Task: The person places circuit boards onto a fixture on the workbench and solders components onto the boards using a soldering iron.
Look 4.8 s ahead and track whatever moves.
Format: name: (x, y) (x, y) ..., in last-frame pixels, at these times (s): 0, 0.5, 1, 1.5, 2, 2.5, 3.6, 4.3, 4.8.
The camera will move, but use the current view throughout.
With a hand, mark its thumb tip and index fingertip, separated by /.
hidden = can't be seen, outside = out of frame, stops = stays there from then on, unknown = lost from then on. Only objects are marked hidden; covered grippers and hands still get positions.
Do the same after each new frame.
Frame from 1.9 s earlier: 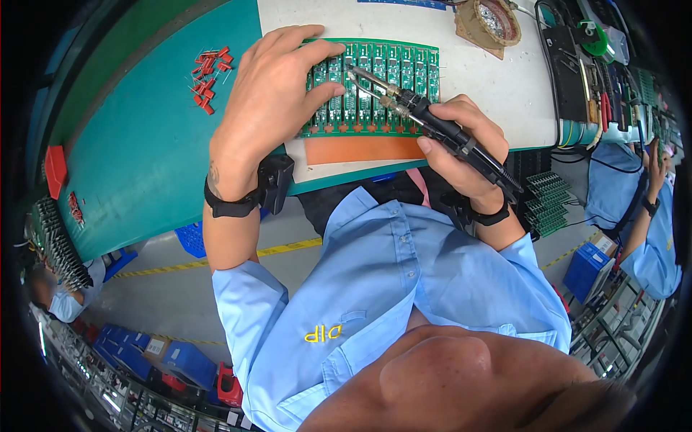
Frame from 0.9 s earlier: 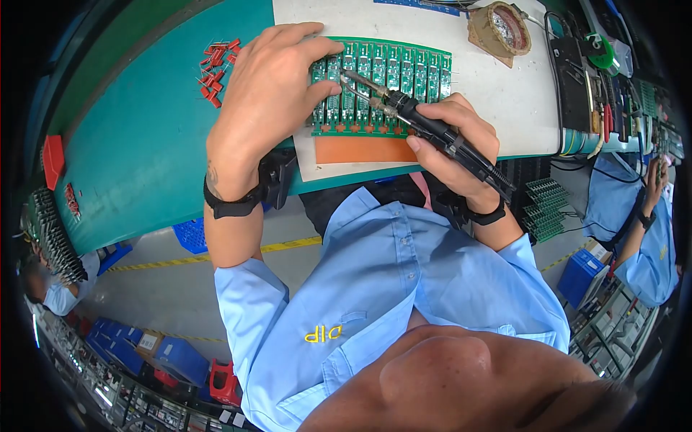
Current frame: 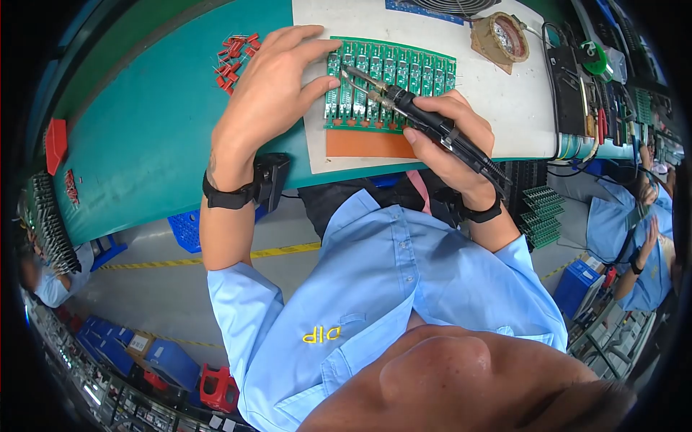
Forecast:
black soldering iron: (430, 122) (425, 120) (496, 124) (517, 141) (496, 151) (472, 140) (533, 107) (529, 127) (530, 121)
green circuit board panel: (389, 86) (391, 86) (393, 89) (394, 89) (407, 90) (397, 90) (401, 89) (423, 89) (407, 81)
orange fixture plate: (373, 144) (373, 144) (373, 144) (373, 144) (373, 144) (373, 144) (373, 144) (372, 126) (322, 118)
left hand: (329, 80)/(332, 42) (329, 80)/(333, 43) (330, 81)/(336, 44) (328, 77)/(334, 38) (379, 89)/(384, 49) (379, 81)/(390, 51) (379, 81)/(387, 50) (447, 190)/(461, 159) (412, 193)/(420, 160)
right hand: (410, 131)/(417, 99) (409, 132)/(414, 99) (469, 130)/(488, 100) (499, 143)/(524, 119) (475, 158)/(496, 128) (449, 145)/(462, 117) (508, 102)/(526, 86) (508, 115)/(530, 97) (511, 117)/(533, 99)

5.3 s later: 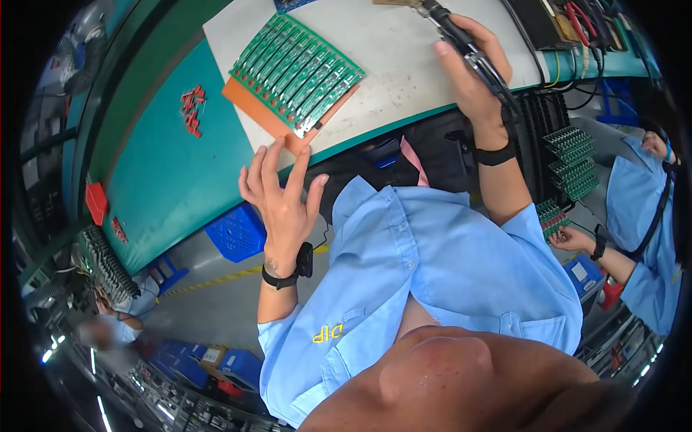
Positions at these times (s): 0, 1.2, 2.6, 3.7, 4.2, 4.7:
black soldering iron: (467, 49) (434, 137) (455, 52) (383, 145) (388, 134) (382, 132)
orange fixture plate: (263, 113) (237, 93) (242, 74) (248, 75) stops
left hand: (322, 177)/(309, 151) (317, 98)/(345, 75) (271, 137)/(263, 115) unknown
right hand: (433, 49)/(451, 21) (419, 144)/(415, 117) (424, 62)/(435, 27) (376, 156)/(358, 132) (380, 148)/(365, 119) (376, 149)/(361, 118)

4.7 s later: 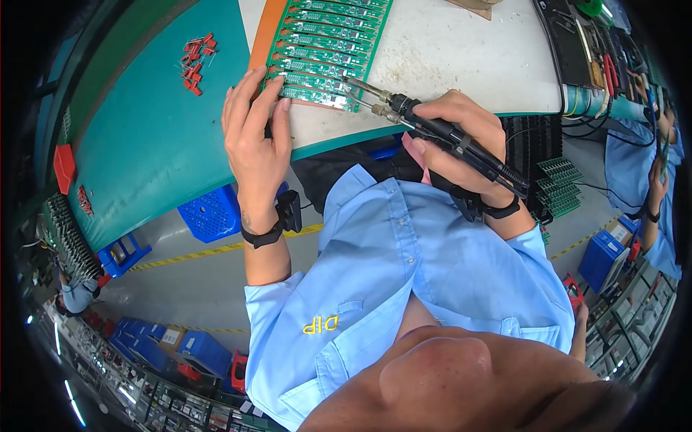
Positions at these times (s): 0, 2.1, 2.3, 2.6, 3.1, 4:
black soldering iron: (435, 129) (444, 107) (448, 107) (450, 97) (458, 93) (472, 86)
right hand: (420, 144)/(418, 109) (425, 120)/(425, 85) (430, 120)/(431, 85) (432, 111)/(433, 76) unknown

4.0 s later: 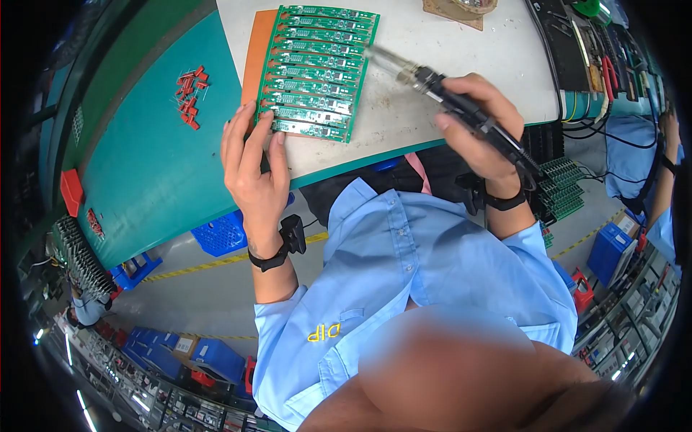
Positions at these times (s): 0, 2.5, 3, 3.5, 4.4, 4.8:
black soldering iron: (463, 108) (452, 88) (445, 80) (445, 80) (510, 53) (508, 73)
green circuit board panel: (318, 73) hidden (317, 72) (317, 72) (313, 71) (328, 84)
orange fixture plate: (257, 58) (257, 58) (257, 58) (257, 58) (259, 118) (279, 46)
right hand: (442, 112)/(452, 77) (433, 100)/(433, 62) (428, 93)/(426, 56) (426, 94)/(425, 57) (488, 64)/(510, 38) (480, 80)/(505, 49)

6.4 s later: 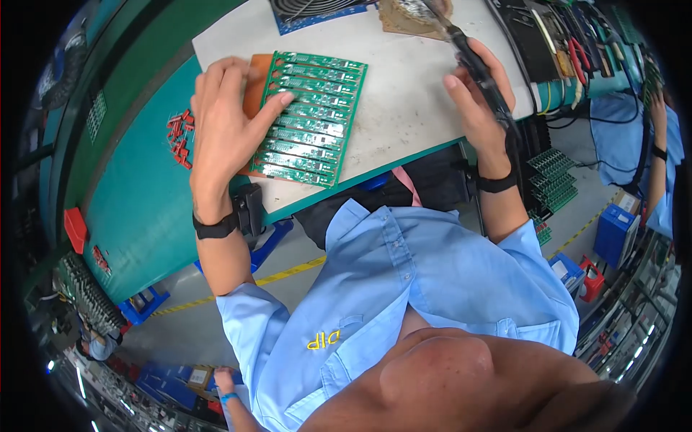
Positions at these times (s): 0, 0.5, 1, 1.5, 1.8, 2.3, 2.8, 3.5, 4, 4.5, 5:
black soldering iron: (478, 70) (483, 89) (484, 85) (447, 15) (438, 16) stops
green circuit board panel: (308, 117) (306, 132) outside outside outside outside outside hidden hidden hidden hidden
orange fixture plate: (256, 89) (256, 89) (256, 89) (256, 89) (256, 89) (256, 89) (303, 118) (310, 118) (294, 111) (297, 113) (301, 117)
green circuit board panel: (97, 116) (97, 116) (97, 116) (97, 116) (97, 116) (106, 88) (63, 131) (557, 185) (546, 150) (550, 158) (553, 162)
left hand: (283, 95)/(258, 70) (250, 94)/(242, 103) (129, 51)/(140, 53) (94, 145)/(92, 146) (106, 132)/(101, 139) (110, 104)/(108, 112) (178, 136)/(171, 123) (350, 199)/(330, 165) (288, 181)/(267, 168) (287, 184)/(271, 172) (288, 187)/(273, 175)
right hand: (450, 83)/(468, 50) (454, 82)/(476, 53) (462, 78)/(483, 53) (478, 39)/(449, 12) (423, 65)/(391, 51) (350, 152)/(350, 125) (354, 166)/(355, 140) (540, 197)/(540, 193) (546, 151)/(544, 156) (545, 156)/(538, 159) (548, 158)/(545, 162)

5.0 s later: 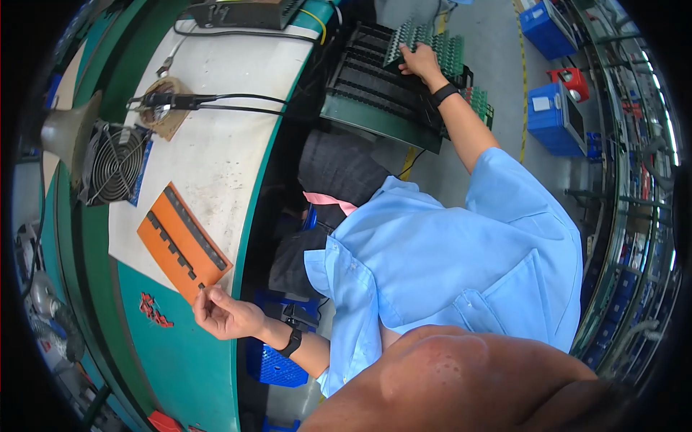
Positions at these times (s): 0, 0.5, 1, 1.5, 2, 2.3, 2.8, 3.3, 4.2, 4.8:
orange fixture plate: (184, 243) (185, 243) (184, 241) (176, 266) (177, 265) (178, 245) (196, 241) (210, 215) (219, 254) (223, 243)
green circuit board panel with red capacitors: (479, 106) (465, 113) (464, 96) (293, 321) (277, 350) (275, 353) (223, 343) (216, 342) (218, 338) (218, 334)
left hand: (209, 291)/(198, 292) (211, 286)/(201, 286) (211, 282)/(200, 282) (239, 263)/(289, 222) (252, 371)/(264, 304) (261, 397)/(239, 324) (231, 406)/(179, 338) (218, 394)/(174, 322) (222, 342)/(195, 276) (222, 341)/(195, 270)
right hand: (401, 46)/(408, 50) (476, 109)/(480, 116) (484, 101)/(480, 100) (275, 262)/(276, 254) (192, 299)/(176, 291) (198, 291)/(175, 274) (239, 285)/(203, 256) (245, 210)/(214, 227) (214, 268)/(193, 238) (218, 255)/(191, 226)

